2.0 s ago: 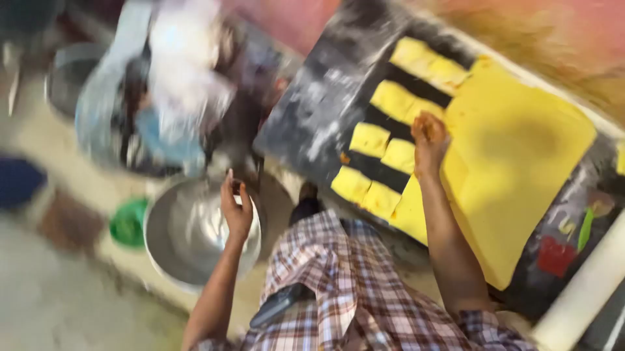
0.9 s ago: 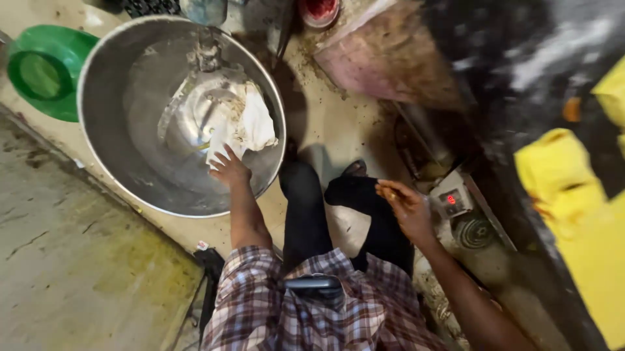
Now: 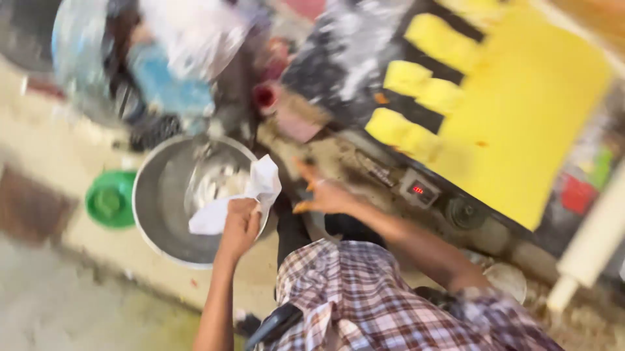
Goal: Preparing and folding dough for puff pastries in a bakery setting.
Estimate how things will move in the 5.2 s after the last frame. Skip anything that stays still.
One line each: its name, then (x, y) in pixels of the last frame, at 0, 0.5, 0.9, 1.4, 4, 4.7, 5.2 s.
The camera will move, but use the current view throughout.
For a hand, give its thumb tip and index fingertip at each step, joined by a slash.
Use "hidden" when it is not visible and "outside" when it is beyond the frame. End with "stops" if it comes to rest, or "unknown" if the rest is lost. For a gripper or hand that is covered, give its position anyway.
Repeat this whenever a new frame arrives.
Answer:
white crumpled paper sheet: (244, 195) (546, 168) outside outside hidden hidden hidden
left hand: (258, 213)/(257, 214) (607, 203)/(610, 178) outside outside outside outside outside
right hand: (297, 210)/(294, 161) (536, 196)/(543, 182) outside outside outside outside (554, 36)/(556, 36)

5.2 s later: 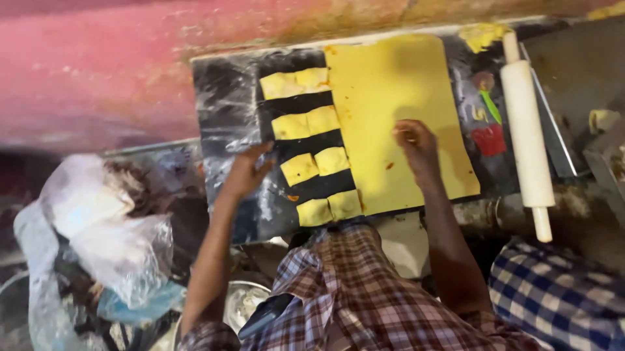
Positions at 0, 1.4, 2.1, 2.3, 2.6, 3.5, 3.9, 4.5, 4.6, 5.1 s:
clear spice jar: hidden hidden outside (149, 155) (310, 156) outside outside (619, 62) stops
dark blue jar lid: hidden hidden outside (194, 125) (320, 142) outside outside (491, 152) (489, 147) (480, 123)
left hand: (273, 162)/(271, 144) outside outside (200, 157)/(121, 145) (323, 163)/(284, 125) (599, 174)/outside outside (439, 156)/(440, 139) (374, 182)/(367, 166) (319, 200)/(310, 177)
right hand: (395, 131)/(397, 126) (409, 107)/(408, 95) (323, 113)/(318, 87) (221, 182)/(195, 109) (305, 168)/(307, 123) outside outside (501, 150)/(518, 118) (476, 141)/(490, 109) (381, 177)/(376, 157)

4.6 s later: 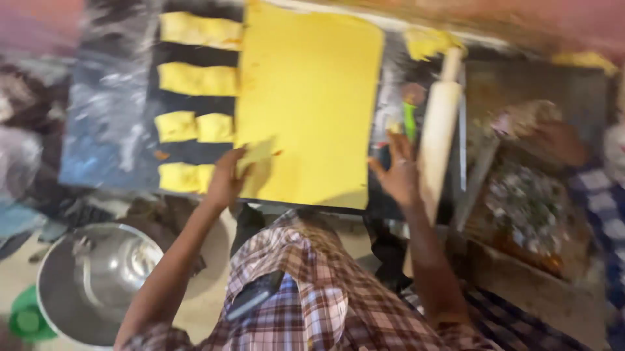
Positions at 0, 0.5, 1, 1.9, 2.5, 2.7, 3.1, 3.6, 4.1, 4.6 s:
dark blue jar lid: (393, 172) (396, 149) stops
square metal baking tray: (454, 327) (454, 327) (454, 327) (454, 327) (454, 327) (454, 327) (454, 327) (454, 327) (449, 314) (453, 350)
left hand: (251, 171)/(246, 152) (183, 172)/(177, 145) (279, 161)/(288, 144) (228, 212)/(219, 196) (245, 323)/(232, 327) outside (343, 318)/(343, 322) (360, 313)/(362, 317) (409, 291)/(418, 285) (420, 332)/(427, 324)
right hand: (370, 160)/(394, 131) (258, 168)/(261, 145) (391, 181)/(404, 170) (321, 135)/(320, 118) (198, 248)/(182, 239) (179, 295)/(159, 296) outside (247, 348)/outside (229, 305)/(225, 309) (223, 279)/(218, 275)

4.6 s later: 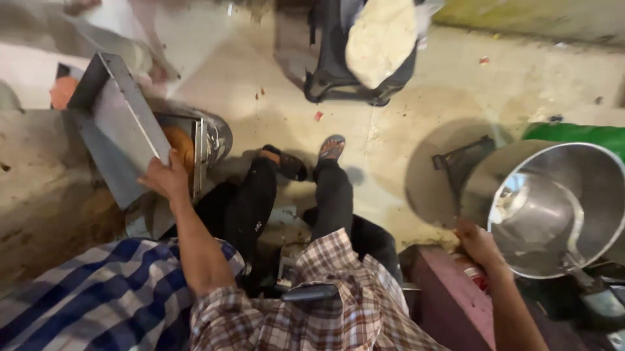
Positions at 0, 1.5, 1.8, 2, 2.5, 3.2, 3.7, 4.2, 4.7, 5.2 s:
square metal baking tray: (119, 127) (457, 188) (453, 186) (466, 205) outside outside outside stops
round golden bun: (179, 148) (143, 174) (150, 171) (164, 162) hidden hidden hidden hidden hidden hidden
left hand: (179, 151)/(169, 161) (176, 165)/(173, 164) (189, 156)/(186, 153) (229, 152)/(215, 141) (487, 224)/(500, 225) (587, 350)/(597, 326) outside outside outside outside
right hand: (457, 230)/(460, 230) (472, 216)/(466, 215) (470, 216)/(465, 218) (477, 232)/(469, 227) outside outside outside outside outside outside

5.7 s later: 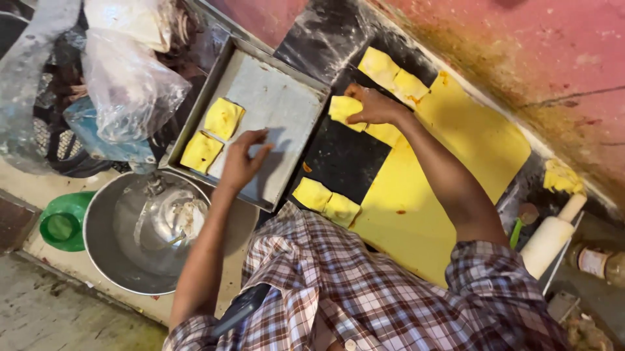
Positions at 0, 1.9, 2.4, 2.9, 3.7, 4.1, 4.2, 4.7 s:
folded yellow pastry: (346, 110) hidden hidden hidden (206, 71) stops
folded yellow pastry: hidden hidden (565, 330) (565, 330) (565, 330) (555, 283) (544, 258) (253, 143)
metal tray of vegetable filling: (581, 330) outside outside outside hidden hidden hidden hidden
right hand: (346, 122)/(346, 98) (523, 304)/(543, 322) outside (528, 337)/(540, 350) unknown

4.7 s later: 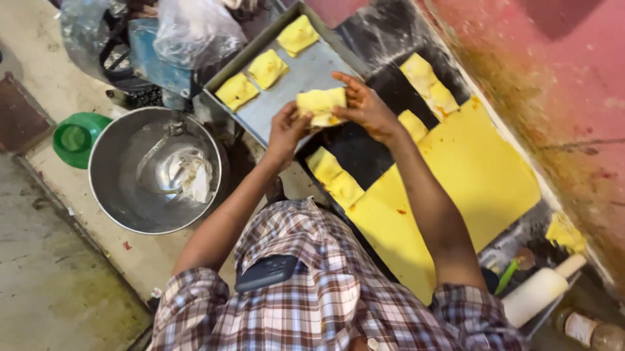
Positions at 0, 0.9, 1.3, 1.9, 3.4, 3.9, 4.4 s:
folded yellow pastry: (412, 126) (412, 126) (412, 126) (412, 126) (367, 133) (282, 145) (280, 145)
folded yellow pastry: (324, 165) (324, 178) (319, 176) (305, 116) (286, 95) stops
folded yellow pastry: (321, 105) (257, 115) stops
left hand: (312, 118)/(313, 107) (318, 166)/(329, 156) (320, 176)/(329, 162) (316, 126)/(315, 110) (374, 140)/(372, 121) (284, 144)/(273, 125) (345, 200)/(355, 183)
right hand: (335, 113)/(331, 85) (367, 118)/(372, 111) (408, 185)/(410, 179) (319, 113)/(318, 108) (379, 136)/(385, 119) (293, 139)/(286, 127) (376, 170)/(383, 156)

